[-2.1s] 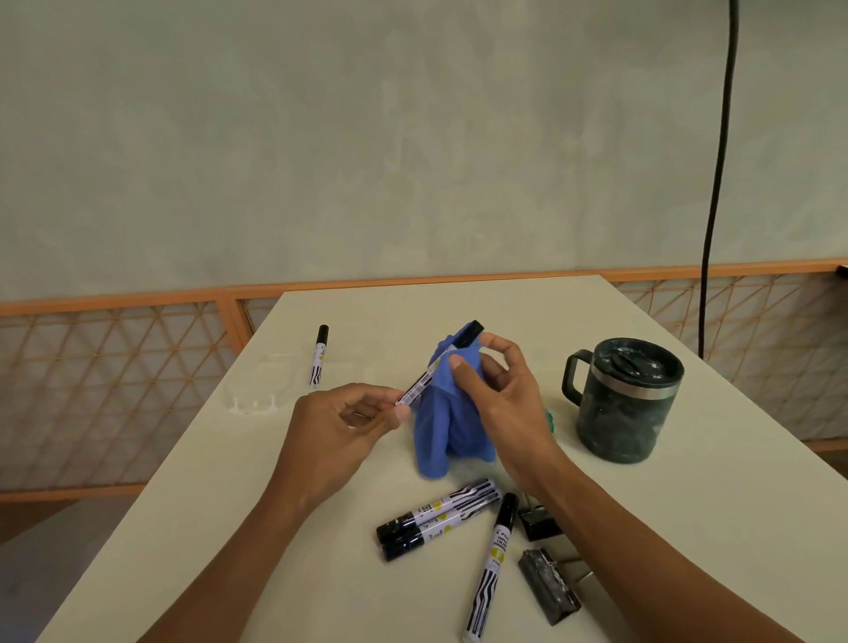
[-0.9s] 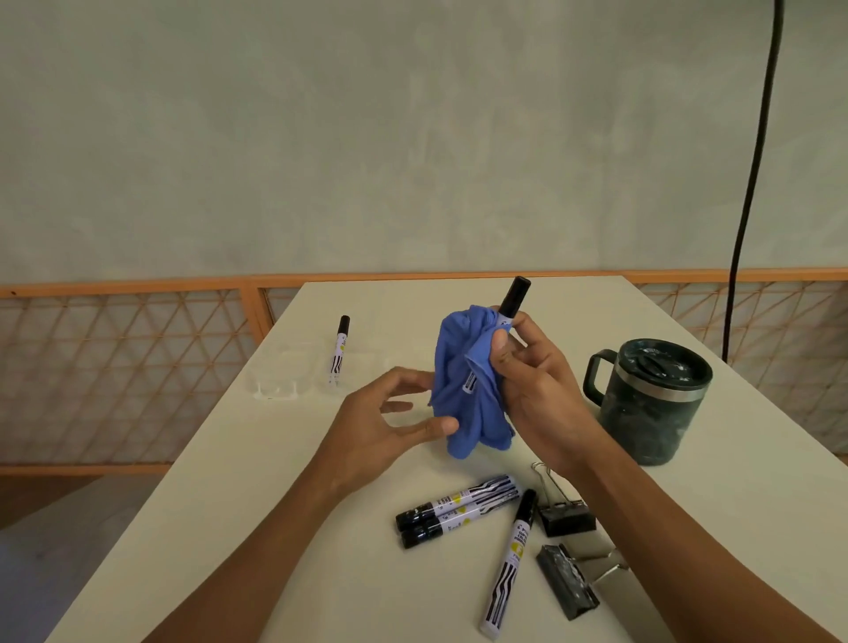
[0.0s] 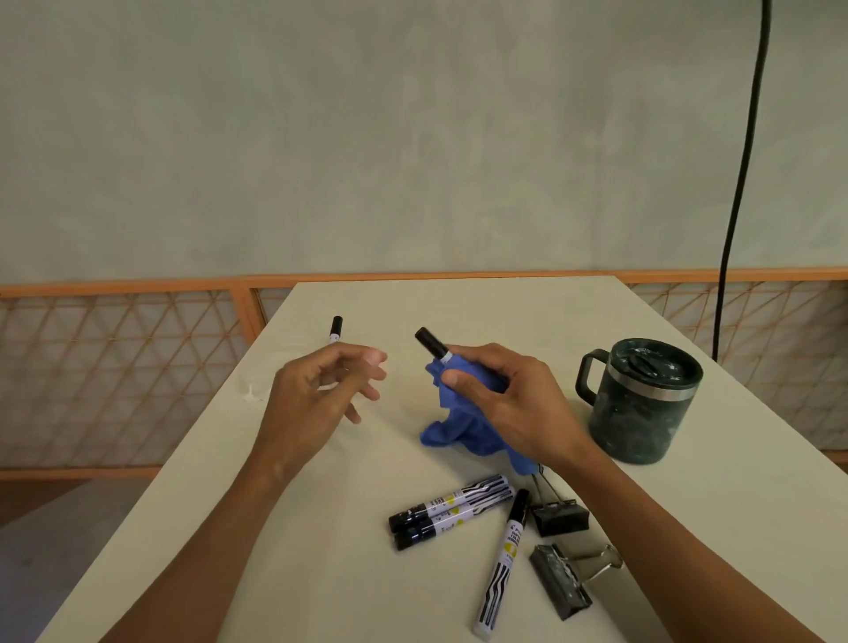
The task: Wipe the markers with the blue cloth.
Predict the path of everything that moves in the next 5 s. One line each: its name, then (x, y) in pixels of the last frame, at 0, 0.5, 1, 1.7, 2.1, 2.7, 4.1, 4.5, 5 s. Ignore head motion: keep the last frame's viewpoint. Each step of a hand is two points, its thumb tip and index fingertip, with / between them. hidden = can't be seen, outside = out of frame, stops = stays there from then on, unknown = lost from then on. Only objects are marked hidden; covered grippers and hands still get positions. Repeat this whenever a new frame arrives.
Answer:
blue cloth: (466, 414) (451, 412) (447, 412) (462, 427) (451, 419) (468, 410) (484, 400) stops
black-capped white marker: (454, 365) (430, 390) (429, 389) (394, 366) (388, 352) (383, 367) (335, 323) (339, 345) (345, 350)
left hand: (369, 360)/(378, 361) (388, 365)/(390, 383) (385, 370)/(390, 368) (346, 350)/(360, 339) (384, 351)/(389, 364) (371, 360)/(397, 363) (344, 316)/(329, 319) (351, 342)/(334, 341) (354, 353)/(336, 345)
right hand: (452, 374)/(448, 356) (434, 403)/(432, 381) (432, 397)/(429, 381) (449, 399)/(436, 369) (438, 396)/(439, 370) (466, 370)/(468, 354) (483, 352)/(490, 339) stops

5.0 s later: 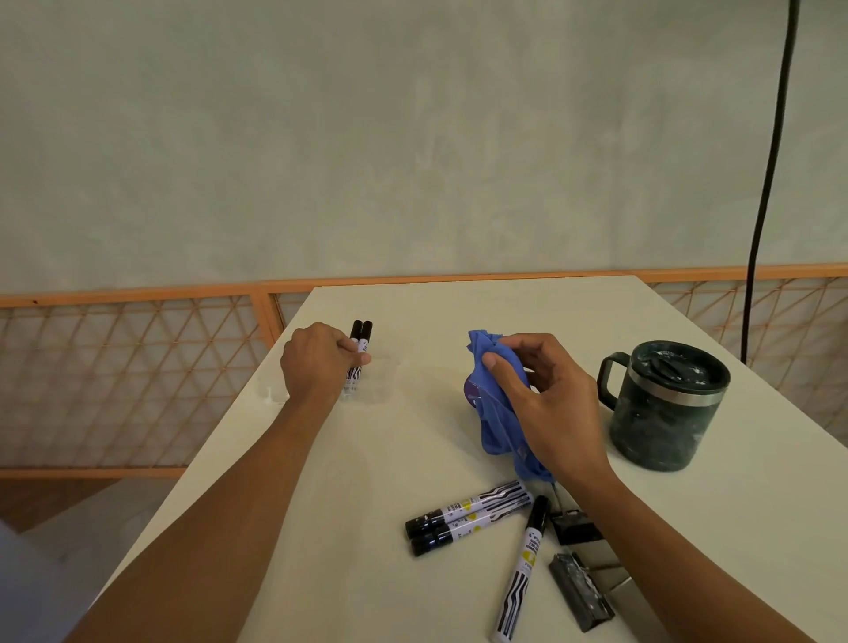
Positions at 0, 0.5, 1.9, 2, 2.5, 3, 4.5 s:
blue cloth: (497, 404) (500, 406) (504, 410) (501, 412) (475, 412) (477, 417) (479, 422)
black-capped white marker: (465, 506) (465, 506) (431, 458) (423, 429) (402, 392) (410, 387) (407, 375)
left hand: (369, 358)/(351, 349) (373, 350)/(364, 351) (432, 463)/(420, 452) (424, 436)/(416, 425) (406, 399)/(398, 383) (404, 383)/(410, 370) (409, 370)/(412, 363)
right hand: (496, 359)/(503, 344) (502, 353)/(505, 342) (523, 350)/(513, 348) (518, 354)/(508, 350) (468, 397)/(469, 376) (471, 396)/(474, 384) (513, 382)/(488, 375)

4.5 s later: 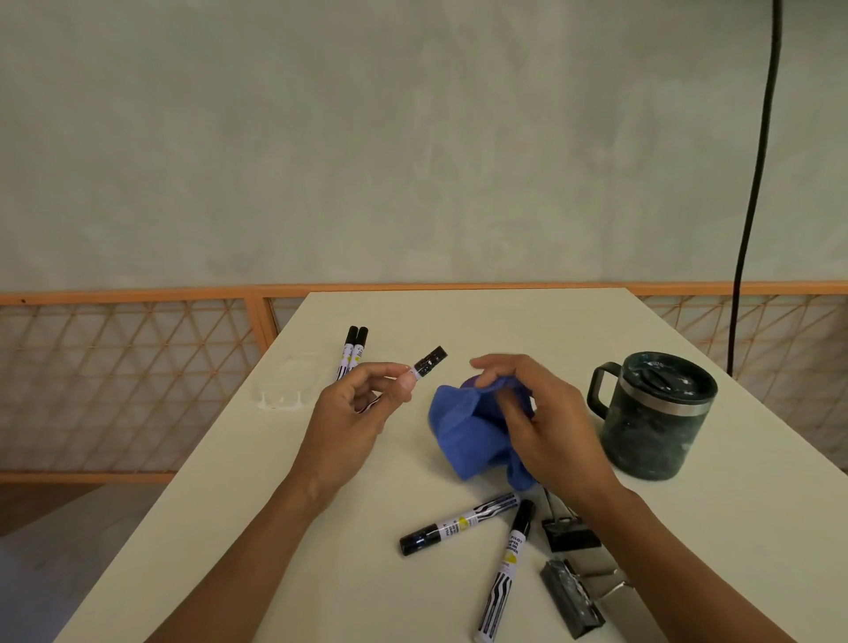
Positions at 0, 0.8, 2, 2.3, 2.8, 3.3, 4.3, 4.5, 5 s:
blue cloth: (474, 428) (474, 429) (481, 433) (478, 441) (479, 441) (477, 436) (475, 436) (476, 439) (491, 422)
black-capped white marker: (404, 381) (432, 397) (435, 402) (437, 406) (454, 398) (452, 401) (450, 403) (449, 411) (446, 398)
left hand: (406, 375)/(409, 369) (437, 398)/(431, 398) (436, 409)/(440, 390) (441, 414)/(446, 392) (439, 416)/(443, 398) (443, 420)/(443, 407) (445, 426)/(443, 409) (449, 433)/(447, 414) (438, 420)/(439, 402)
right hand: (508, 389)/(484, 382) (494, 374)/(489, 365) (495, 378)/(493, 363) (481, 387)/(489, 364) (486, 386)/(496, 361) (489, 379)/(491, 359) (496, 376)/(491, 359) (475, 388)/(485, 363) (517, 346)/(528, 355)

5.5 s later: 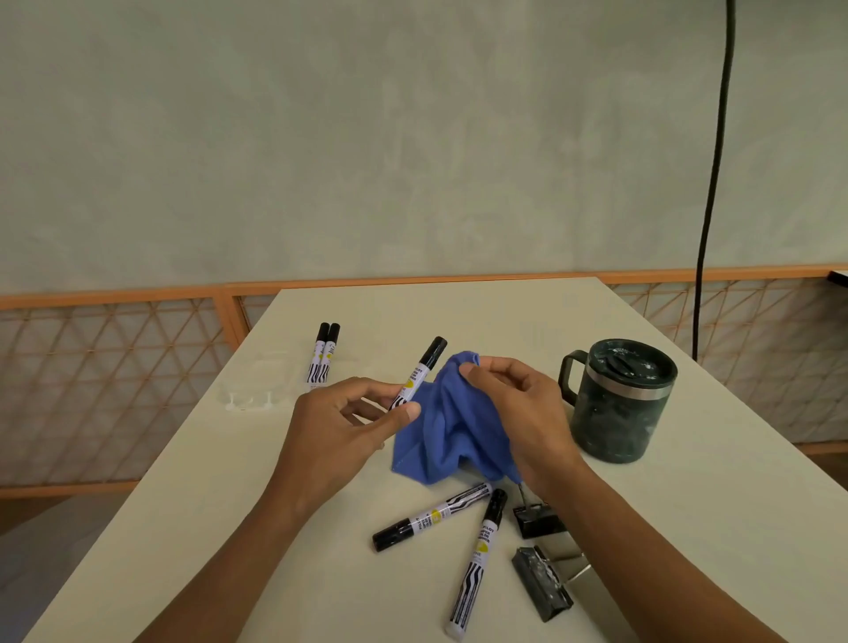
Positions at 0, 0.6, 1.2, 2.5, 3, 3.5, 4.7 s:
blue cloth: (450, 424) (445, 427) (438, 428) (449, 420) (449, 408) (460, 406) (456, 411)
black-capped white marker: (415, 381) (421, 393) (416, 393) (411, 400) (441, 391) (466, 382) (460, 385)
left hand: (410, 407)/(401, 395) (416, 415)/(411, 404) (403, 405)/(408, 395) (397, 398)/(420, 403) (399, 405)/(405, 376) (406, 415)/(422, 409) (410, 416)/(415, 375)
right hand: (469, 364)/(470, 363) (467, 365)/(463, 345) (452, 374)/(451, 360) (473, 360)/(461, 359) (475, 350)/(468, 329) (495, 336)/(483, 314) (491, 336)/(488, 321)

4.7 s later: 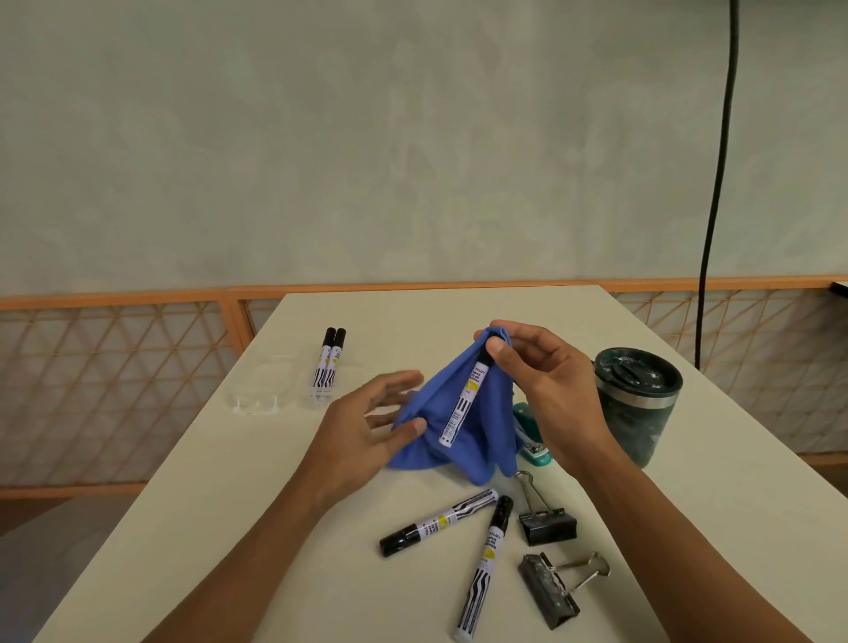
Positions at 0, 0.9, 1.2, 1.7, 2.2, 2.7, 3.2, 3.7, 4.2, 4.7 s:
blue cloth: (464, 418) (436, 430) (432, 439) (425, 438) (426, 435) (419, 437) (412, 437) (427, 436) (423, 438) (413, 439)
black-capped white marker: (468, 392) (421, 402) (423, 398) (433, 398) (424, 398) (421, 393) (421, 392) (390, 373) (388, 372) (381, 368)
left hand: (417, 422)/(423, 382) (401, 377)/(399, 372) (393, 379)/(393, 372) (384, 374)/(382, 362) (390, 390)/(386, 374) (391, 389)/(388, 372) (386, 389)/(386, 369) (349, 371)/(344, 344) (373, 375)/(371, 366) (382, 382)/(376, 356)
right hand: (499, 344)/(496, 329) (458, 367)/(443, 369) (440, 388)/(438, 381) (430, 419)/(436, 392) (440, 383)/(435, 379) (426, 398)/(424, 385) (419, 395)/(420, 389) (449, 394)/(432, 375) (432, 412)/(437, 393) (432, 422)/(423, 409)

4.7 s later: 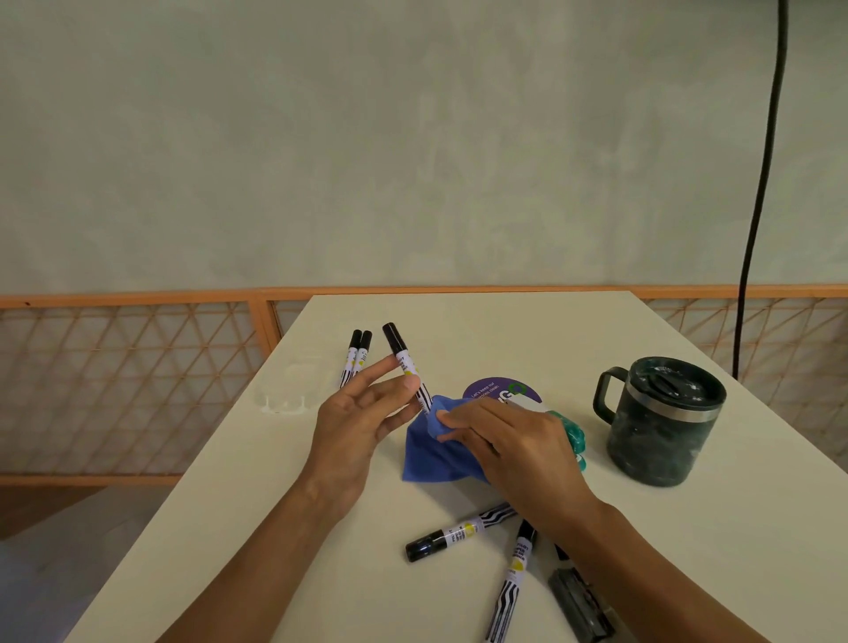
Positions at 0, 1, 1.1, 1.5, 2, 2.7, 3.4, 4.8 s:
blue cloth: (441, 444) (475, 435) (472, 438) (477, 436) (468, 437) (466, 438) (466, 439) (478, 433)
black-capped white marker: (409, 371) (426, 399) (436, 410) (433, 413) (362, 339) (373, 358) stops
black-capped white marker: (465, 529) (465, 529) (465, 529) (465, 529) (465, 529) (465, 529) (465, 529) (461, 511)
left hand: (410, 385)/(404, 360) (415, 404)/(430, 388) (424, 412)/(439, 398) (426, 419)/(433, 398) (370, 351)/(357, 330) (380, 372)/(359, 348) (373, 372)/(356, 351) (459, 521)/(441, 502)
right hand: (461, 428)/(451, 414) (501, 386)/(504, 373) (488, 392)/(495, 373) (499, 383)/(504, 369) (489, 393)/(493, 382) (489, 395)/(491, 384) (489, 395)/(492, 383) (495, 402)/(505, 366)

